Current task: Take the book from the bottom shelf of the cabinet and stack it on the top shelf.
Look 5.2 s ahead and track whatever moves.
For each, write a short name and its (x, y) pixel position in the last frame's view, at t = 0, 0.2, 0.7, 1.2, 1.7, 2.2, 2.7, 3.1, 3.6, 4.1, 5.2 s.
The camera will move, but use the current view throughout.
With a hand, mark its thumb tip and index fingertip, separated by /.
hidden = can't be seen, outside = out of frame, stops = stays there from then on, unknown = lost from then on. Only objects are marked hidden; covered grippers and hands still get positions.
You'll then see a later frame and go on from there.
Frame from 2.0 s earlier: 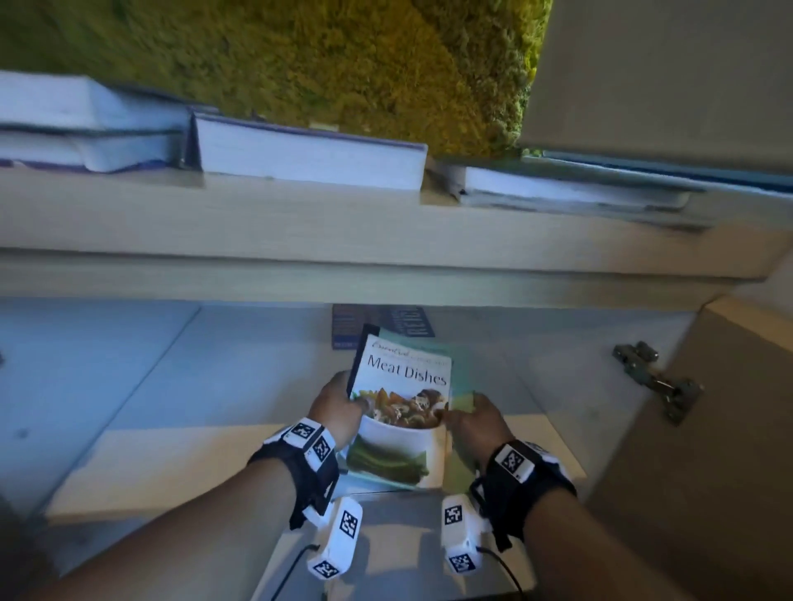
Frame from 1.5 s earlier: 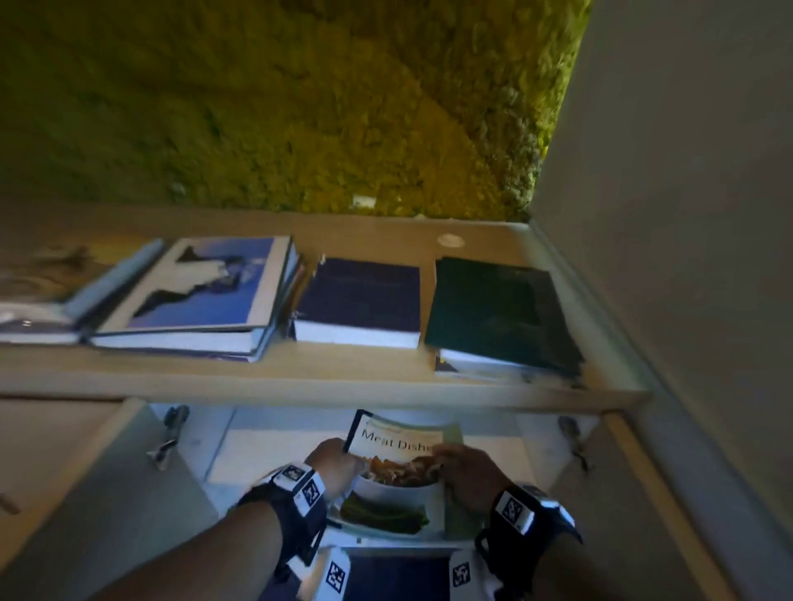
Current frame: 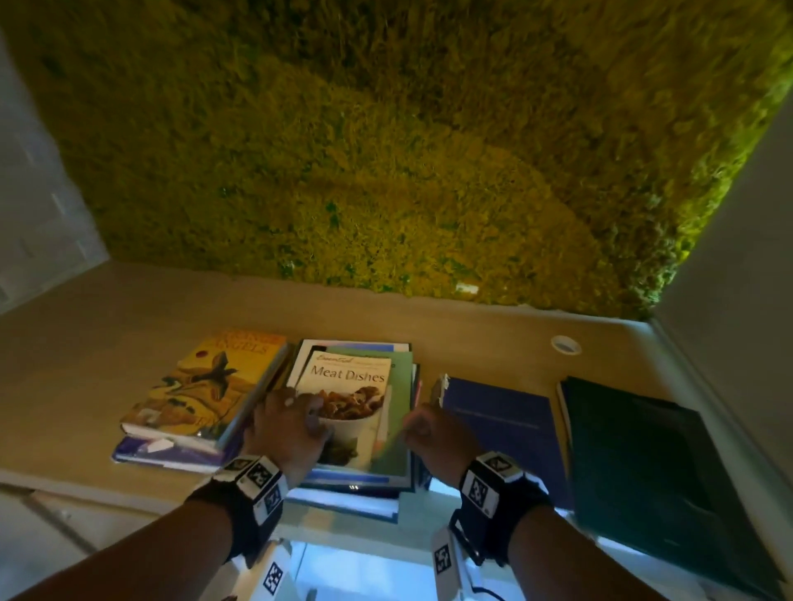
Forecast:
blue Christopher Reich book: outside outside outside outside outside (552, 550) (534, 575) outside outside outside (512, 409)
left hand: (331, 425)/(324, 402) (403, 508)/(418, 513) outside (488, 549)/(477, 514) (490, 498)/(480, 457) (494, 481)/(490, 468) (490, 557)/(493, 528) (445, 581)/(467, 562) outside outside (495, 400)/(482, 384)
right hand: (397, 432)/(405, 436) (433, 518)/(439, 535) outside (513, 553)/(531, 517) (526, 502)/(544, 474) (515, 492)/(523, 473) (530, 502)/(543, 497) (501, 553)/(524, 519) outside outside (542, 434)/(541, 423)

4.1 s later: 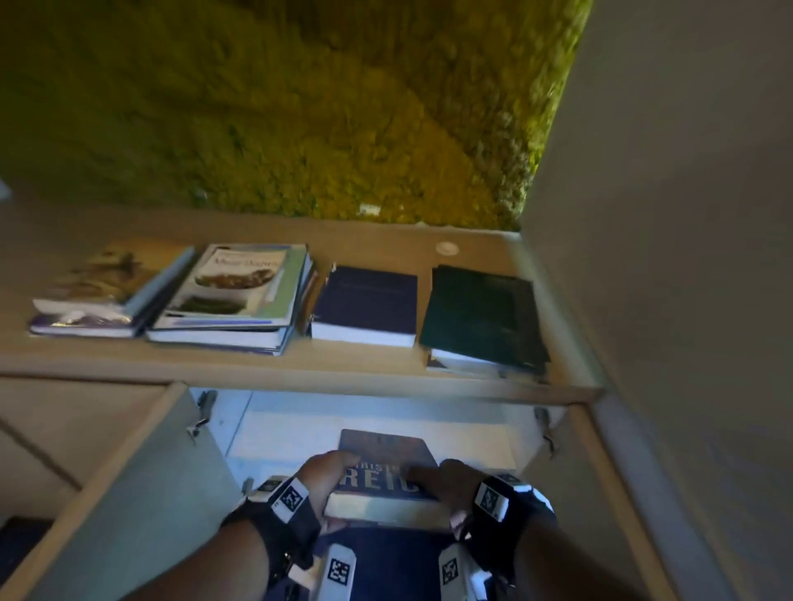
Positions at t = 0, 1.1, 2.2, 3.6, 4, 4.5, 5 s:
Meat Dishes cookbook with green notebook: (233, 283) (233, 283) (240, 283) (283, 277) (277, 277) (258, 282) (230, 265)
blue Christopher Reich book: (387, 475) (370, 263) (377, 279) stops
blue picture folder with white border: (223, 322) (223, 322) (223, 322) (232, 312) (147, 277) (61, 287) (58, 297)
left hand: (369, 463)/(364, 482) (351, 253)/(348, 251) (221, 276)/(197, 258) (193, 275)/(180, 254) (57, 213)/(62, 196) outside outside
right hand: (405, 471)/(426, 493) (379, 267)/(385, 267) (269, 278)/(286, 278) (317, 268)/(310, 262) (312, 271)/(305, 260) (279, 262)/(287, 253) (216, 275)/(221, 263)

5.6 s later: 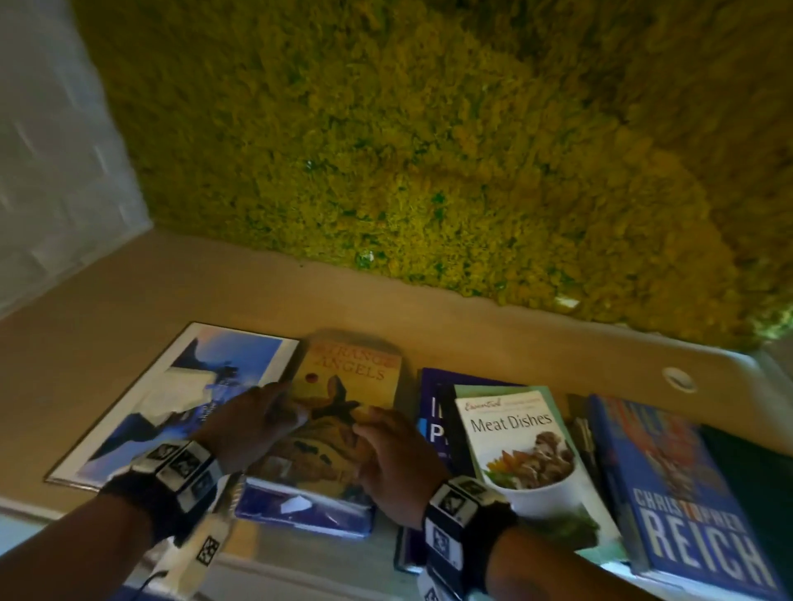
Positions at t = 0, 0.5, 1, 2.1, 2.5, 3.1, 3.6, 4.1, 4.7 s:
Meat Dishes cookbook with green notebook: (530, 468) (535, 478) (539, 478) (519, 486) (429, 419) (372, 421) (505, 459) (523, 497) (508, 411)
blue picture folder with white border: hidden hidden hidden hidden (509, 545) (509, 545) (509, 545) (447, 417) (404, 361)
purple IELTS Prep Plus book: (444, 427) (444, 427) (444, 427) (446, 473) (350, 419) (328, 392) stops
left hand: (311, 414)/(296, 387) (495, 458)/(475, 420) (480, 437)/(475, 426) (474, 464)/(455, 425) (379, 392)/(365, 361) (320, 413)/(316, 392) (453, 433)/(458, 418) (494, 483)/(448, 445) (454, 406)/(422, 372)
right hand: (358, 460)/(354, 419) (522, 447)/(538, 408) (543, 455)/(555, 406) (520, 469)/(522, 440) (440, 386)/(437, 382) (402, 392)/(395, 392) (507, 428)/(505, 422) (523, 464)/(534, 421) (511, 373)/(505, 371)

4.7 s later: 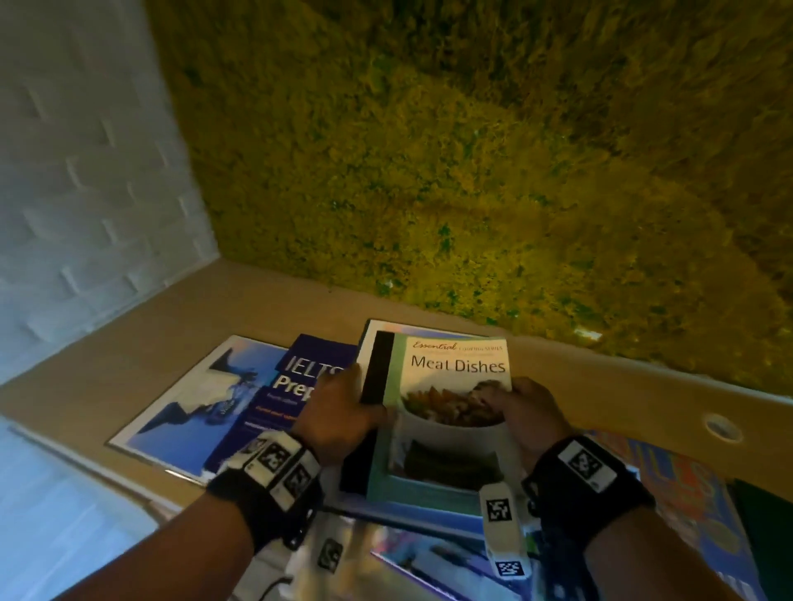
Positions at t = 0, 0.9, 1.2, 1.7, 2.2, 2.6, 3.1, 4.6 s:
Meat Dishes cookbook with green notebook: (444, 419) (179, 366) (175, 366) (231, 371) (470, 458) (490, 500) (503, 488) (486, 461)
blue picture folder with white border: (374, 372) (152, 425) (178, 397) stops
rainbow LGBTQ+ History book: (446, 568) (446, 568) (446, 568) (446, 568) (446, 568) (446, 568) (431, 518) (353, 401)
left hand: (398, 410)/(383, 381) (143, 371)/(161, 349) (175, 378)/(175, 390) (224, 384)/(223, 377) (433, 450)/(434, 425) (448, 483)/(421, 434) (420, 469)/(408, 450) (323, 348)/(324, 337)
right hand: (478, 392)/(474, 390) (254, 355)/(264, 347) (251, 356)/(259, 348) (306, 361)/(321, 362) (486, 433)/(488, 431) (513, 473)/(524, 464) (535, 471)/(544, 476) (524, 451)/(522, 454)

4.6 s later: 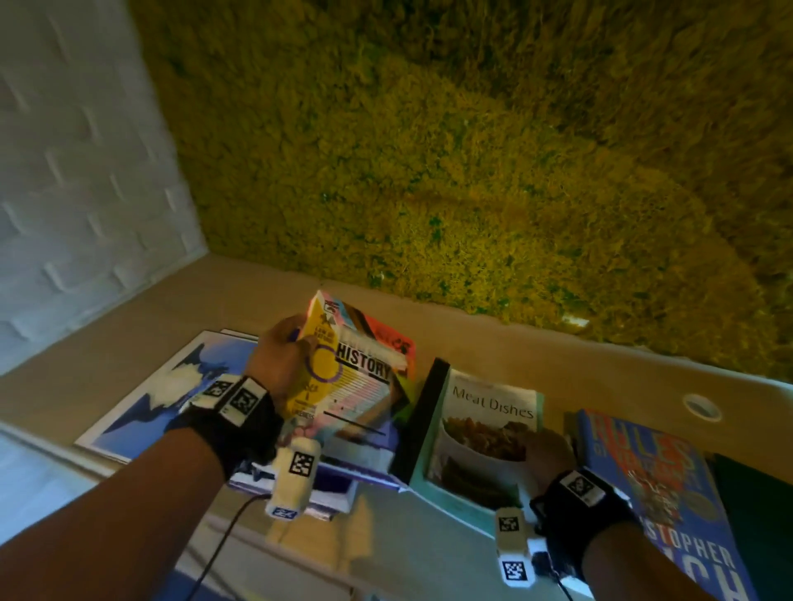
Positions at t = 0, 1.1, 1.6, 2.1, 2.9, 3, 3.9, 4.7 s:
Meat Dishes cookbook with green notebook: (481, 444) (458, 441) stops
rainbow LGBTQ+ History book: (351, 387) (316, 405) (305, 405) (303, 406) (307, 398) (310, 398) (327, 401) (339, 399)
left hand: (319, 338)/(319, 327) (286, 363)/(278, 356) (273, 378)/(243, 392) (270, 375)/(244, 390) (336, 453)/(344, 401) (343, 456)/(347, 401) (310, 457)/(350, 416) (277, 442)/(300, 391)
right hand: (517, 435)/(515, 437) (348, 407)/(367, 369) (345, 404)/(349, 406) (341, 412)/(360, 403) (365, 394)/(387, 382) (372, 396)/(389, 384) (389, 404)/(399, 410) (394, 373)/(397, 356)

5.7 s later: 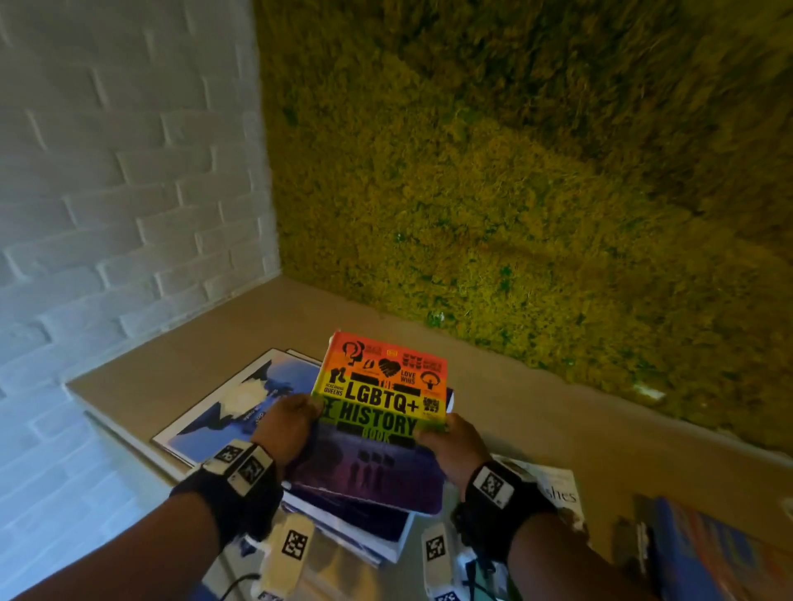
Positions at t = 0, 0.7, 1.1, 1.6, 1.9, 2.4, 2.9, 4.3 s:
blue Christopher Reich book: (725, 554) (725, 554) (725, 554) (725, 554) (725, 554) (725, 554) (725, 554) outside
purple IELTS Prep Plus book: (359, 518) (359, 518) (381, 522) (477, 561) (548, 595) outside outside outside
rainbow LGBTQ+ History book: (375, 421) (378, 437) (388, 439) (471, 451) (543, 477) outside outside outside
left hand: (320, 404)/(327, 426) (360, 440)/(345, 442) (376, 438)/(353, 447) (438, 438)/(431, 422) (503, 452)/(488, 441) (783, 565)/(765, 544) outside outside
right hand: (405, 433)/(410, 433) (415, 454)/(422, 451) (422, 443)/(420, 474) (509, 469)/(502, 467) (575, 507)/(567, 495) outside outside outside

